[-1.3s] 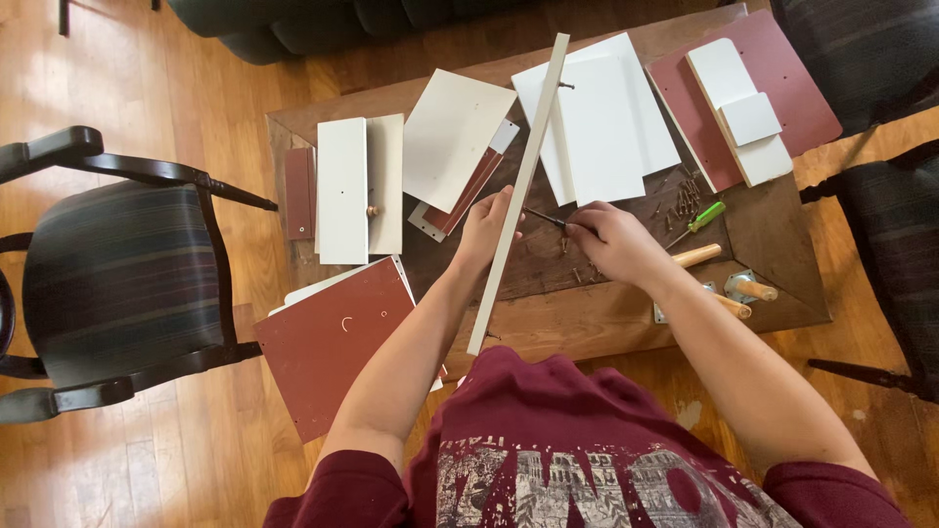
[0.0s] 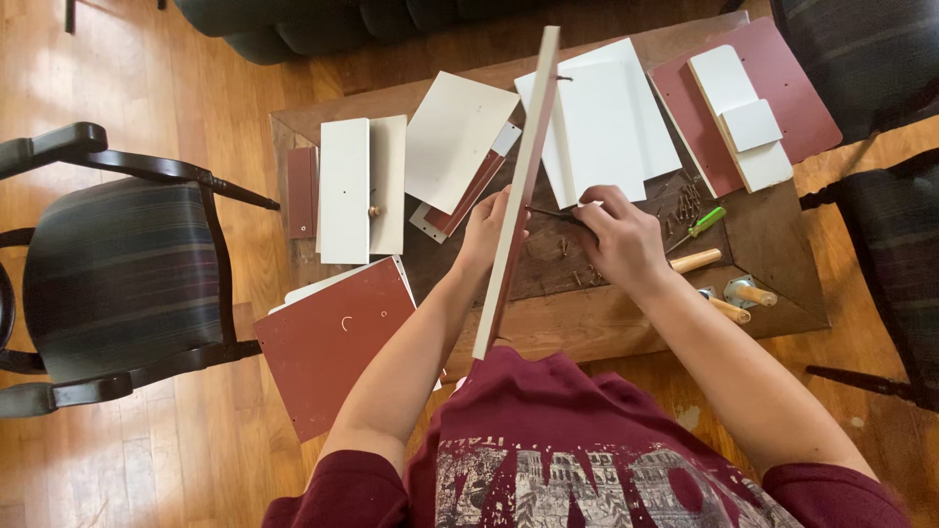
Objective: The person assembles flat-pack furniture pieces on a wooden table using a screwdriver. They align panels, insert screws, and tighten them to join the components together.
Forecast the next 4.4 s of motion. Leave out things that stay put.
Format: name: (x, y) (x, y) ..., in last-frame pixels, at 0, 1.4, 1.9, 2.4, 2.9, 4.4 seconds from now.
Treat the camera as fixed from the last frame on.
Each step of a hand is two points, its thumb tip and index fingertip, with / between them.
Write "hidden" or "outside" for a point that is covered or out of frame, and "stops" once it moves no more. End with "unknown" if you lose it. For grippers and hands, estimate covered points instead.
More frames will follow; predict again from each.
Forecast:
narrow white drawer front panel: (518, 194) (537, 208) (517, 215) (499, 228) (466, 204) (450, 179)
black-handled screwdriver: (565, 219) (568, 209) (550, 209) (573, 216) (533, 214) (510, 215)
small wooden drawer knob: hidden hidden hidden (458, 226) (440, 196) (489, 236)
left hand: (506, 187)/(524, 203) (515, 181)/(532, 199) (497, 192)/(517, 205) (473, 208)/(483, 228) (449, 188)/(444, 205) (493, 243)/(488, 234)
right hand: (572, 227)/(580, 214) (542, 223)/(541, 229) (530, 227)/(531, 229) (563, 231)/(561, 228) (522, 222)/(517, 220) (495, 220)/(496, 219)

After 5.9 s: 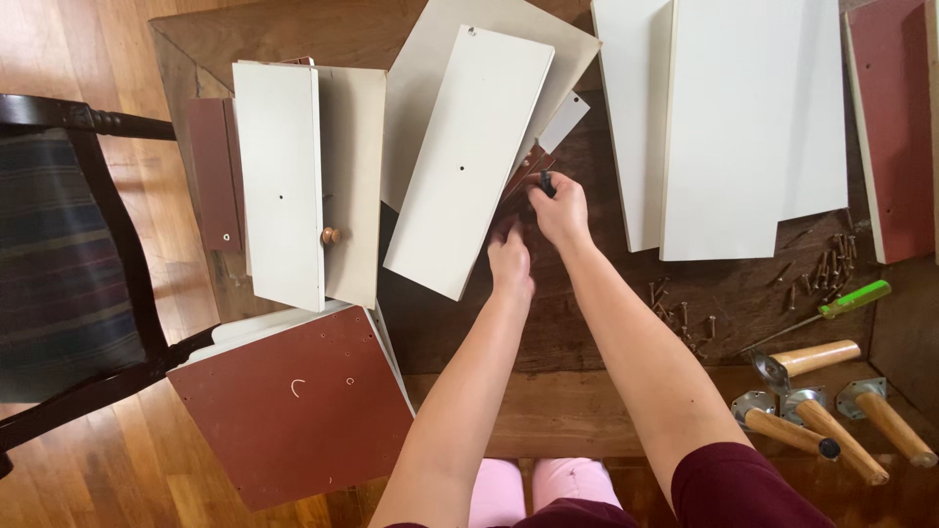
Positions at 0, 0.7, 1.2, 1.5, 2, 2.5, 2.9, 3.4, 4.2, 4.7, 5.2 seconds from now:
black-handled screwdriver: (546, 182) (564, 132) (564, 137) (565, 168) (554, 214) (534, 340) (499, 367) (498, 485) (468, 443) (438, 358) (453, 351)
small wooden drawer knob: (502, 230) (551, 133) (540, 141) (527, 133) stops
large red-brown panel marked C: (289, 406) (289, 406) (289, 406) (289, 406) (289, 406) (289, 406) (289, 406) (289, 406) (289, 406) (307, 374) (316, 364)
left hand: (518, 221)/(519, 216) (515, 226)/(514, 216) (518, 224)/(517, 214) (516, 231)/(515, 221) (521, 255)/(527, 249) (493, 327)/(502, 325) (443, 389)/(453, 391) (368, 468)/(373, 464) (297, 475)/(301, 467) (265, 395)/(247, 383) (263, 388)/(265, 372)
right hand: (531, 186)/(529, 181) (543, 137)/(550, 129) (545, 145)/(558, 136) (547, 168)/(551, 173) (536, 220)/(531, 218) (525, 352)/(519, 347) (497, 386)/(490, 373) (489, 478)/(480, 468) (443, 433)/(438, 427) (414, 358)/(431, 348) (432, 347)/(450, 345)

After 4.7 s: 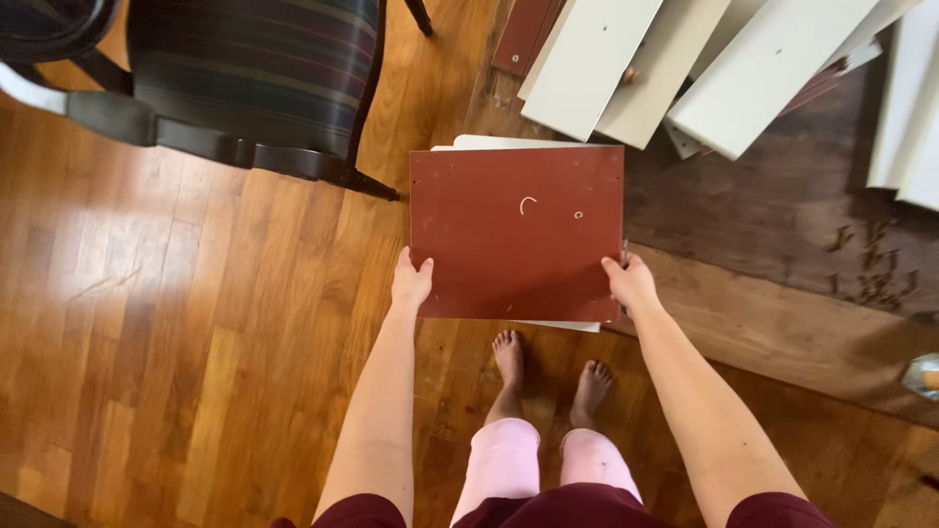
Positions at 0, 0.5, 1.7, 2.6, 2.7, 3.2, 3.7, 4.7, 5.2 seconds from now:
black-handled screwdriver: (625, 267) (635, 267) (863, 352) (803, 341) (797, 342) (809, 313) (784, 252) stops
large red-brown panel marked C: (516, 232) (524, 228) (779, 265) (698, 285) (693, 286) (653, 290) (651, 278) (673, 255) (673, 255)
bunch of loose screws: (871, 267) (871, 267) (871, 267) (871, 267) (871, 267) (871, 267) (871, 267) (875, 283) (877, 291)
left hand: (429, 258)/(405, 247) (427, 252)/(426, 243) (671, 275)/(656, 254) (572, 266)/(570, 283) (572, 266)/(569, 281) (547, 272)/(528, 282) (515, 280)/(512, 294) (823, 264)/(833, 232) (909, 262)/(924, 242)
right hand: (605, 258)/(614, 260) (618, 258)/(626, 267) (832, 293)/(815, 309) (770, 334)/(775, 341) (765, 339)/(777, 343) (790, 325)/(801, 310) (761, 260)/(773, 241) (818, 257)/(832, 231) (813, 299)/(901, 302)

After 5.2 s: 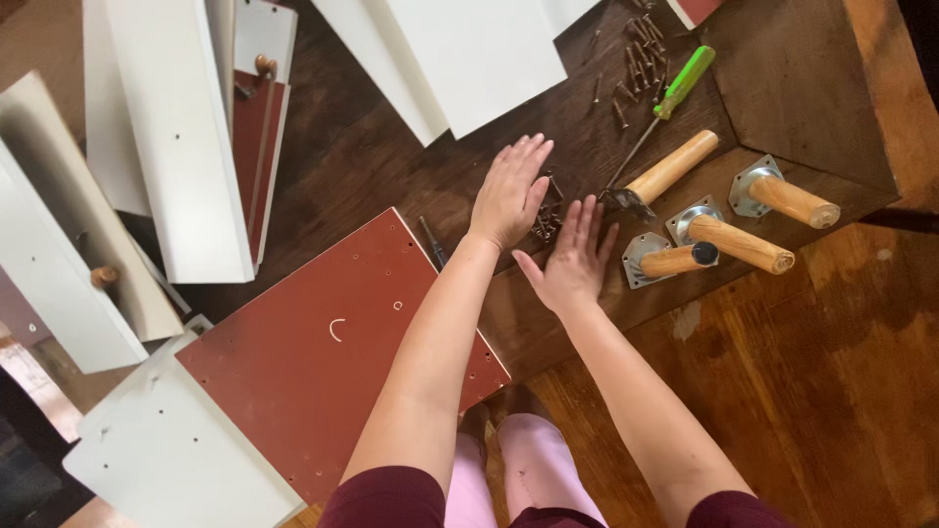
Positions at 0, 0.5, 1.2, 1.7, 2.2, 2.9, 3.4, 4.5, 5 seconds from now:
large red-brown panel marked C: (330, 359) (330, 359) (330, 359) (330, 359) (330, 359) (354, 365) (339, 451) (490, 453) (451, 439)
white side panel with holes and rounded corner: (169, 447) (169, 447) (169, 447) (221, 434) (247, 401) (165, 492) outside (220, 515) (231, 388)
bunch of loose screws: (547, 217) (537, 220) (522, 225) (522, 225) (522, 225) (522, 225) (522, 225) hidden hidden
left hand: (546, 176)/(548, 139) (555, 159)/(566, 133) (253, 440)/(245, 423) (265, 481)/(242, 488) (272, 480)/(269, 474) outside outside (285, 513)/(232, 486) (229, 446)/(215, 420)
right hand: (516, 252)/(581, 200) (522, 233)/(567, 178) (354, 418)/(335, 380) (327, 461)/(295, 426) (437, 351)/(444, 365) (425, 368)/(419, 363) (434, 403)/(434, 407) (561, 392)/(560, 385) (539, 385)/(536, 383)

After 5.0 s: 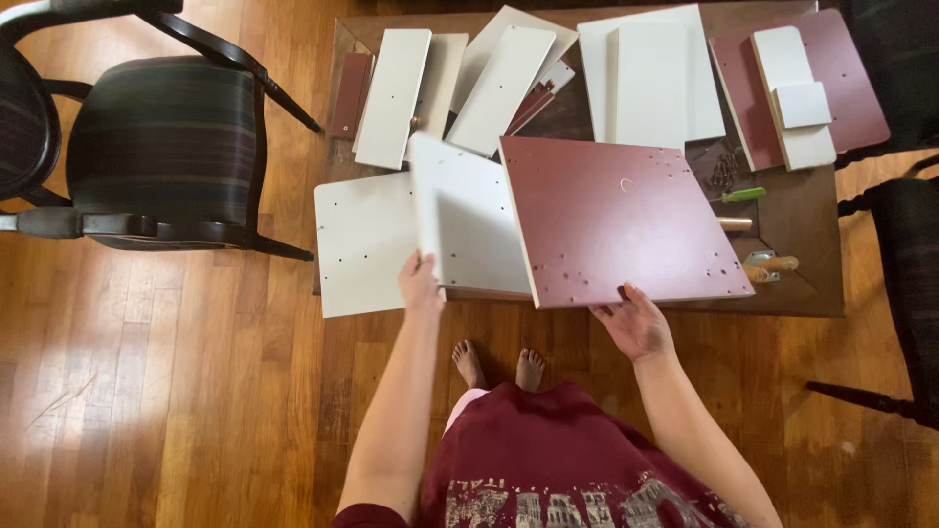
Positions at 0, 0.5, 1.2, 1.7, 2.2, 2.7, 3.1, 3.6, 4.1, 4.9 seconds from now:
large red-brown panel marked C: (616, 217) (632, 197) (639, 172) (629, 178) (655, 184) (689, 161) (682, 159) (654, 153) (633, 140) (637, 183)
white side panel with holes and rounded corner: (469, 217) (487, 247) (492, 250) (491, 248) (507, 229) (529, 233) (536, 234) (507, 220) (508, 227) (573, 253)
left hand: (432, 256)/(425, 246) (418, 307)/(430, 296) (466, 288)/(466, 282) (452, 292)/(454, 275) (470, 201)/(472, 187) (534, 172)/(531, 164) (549, 161)/(547, 151) (477, 257)/(476, 219) (477, 260)/(477, 224) (513, 204)/(528, 181)
right hand: (630, 285)/(626, 288) (635, 265)/(629, 262) (649, 238)/(641, 233) (661, 226)/(650, 221) (682, 216)/(675, 218) (716, 227)/(712, 231) (694, 231)/(691, 236) (671, 220)/(668, 227) (662, 199)/(657, 205) (652, 250)/(643, 249)

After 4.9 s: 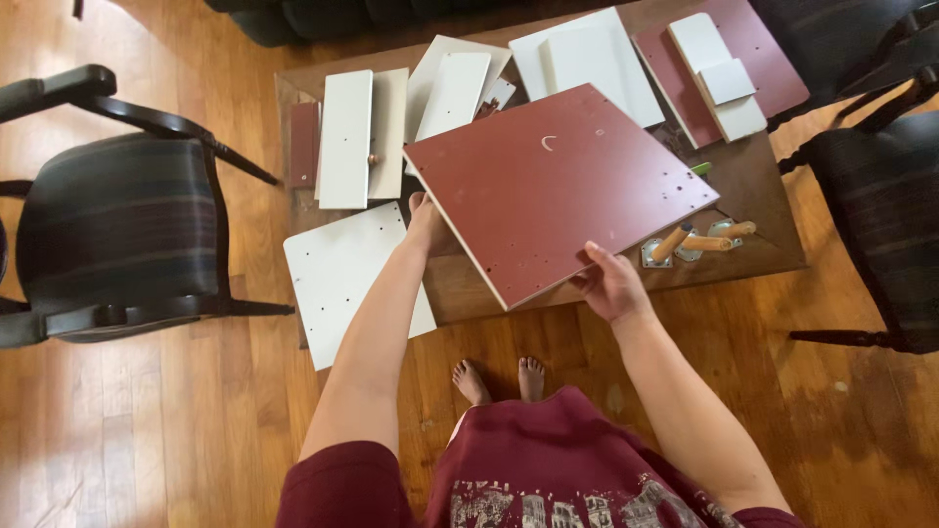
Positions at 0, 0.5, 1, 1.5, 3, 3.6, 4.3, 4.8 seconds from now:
large red-brown panel marked C: (558, 188) (551, 190) (548, 189) (540, 185) (456, 210) (430, 248) (402, 271) (423, 257)
white side panel with holes and rounded corner: (521, 263) (567, 271) (567, 271) (567, 271) (572, 264) (548, 183) (552, 195) (538, 192)
left hand: (460, 228)/(470, 204) (482, 218)/(464, 190) (441, 214)/(457, 203) (459, 216)/(457, 202) (345, 269)/(364, 258) (320, 295)/(338, 281) (346, 289)/(346, 273) (397, 258)/(398, 249)
right hand: (591, 244)/(584, 246) (589, 236)/(577, 232) (588, 232)/(574, 226) (574, 238)/(570, 237) (587, 254)/(589, 248) (574, 265)/(579, 239) (584, 204)/(581, 209) (546, 197)/(557, 176)

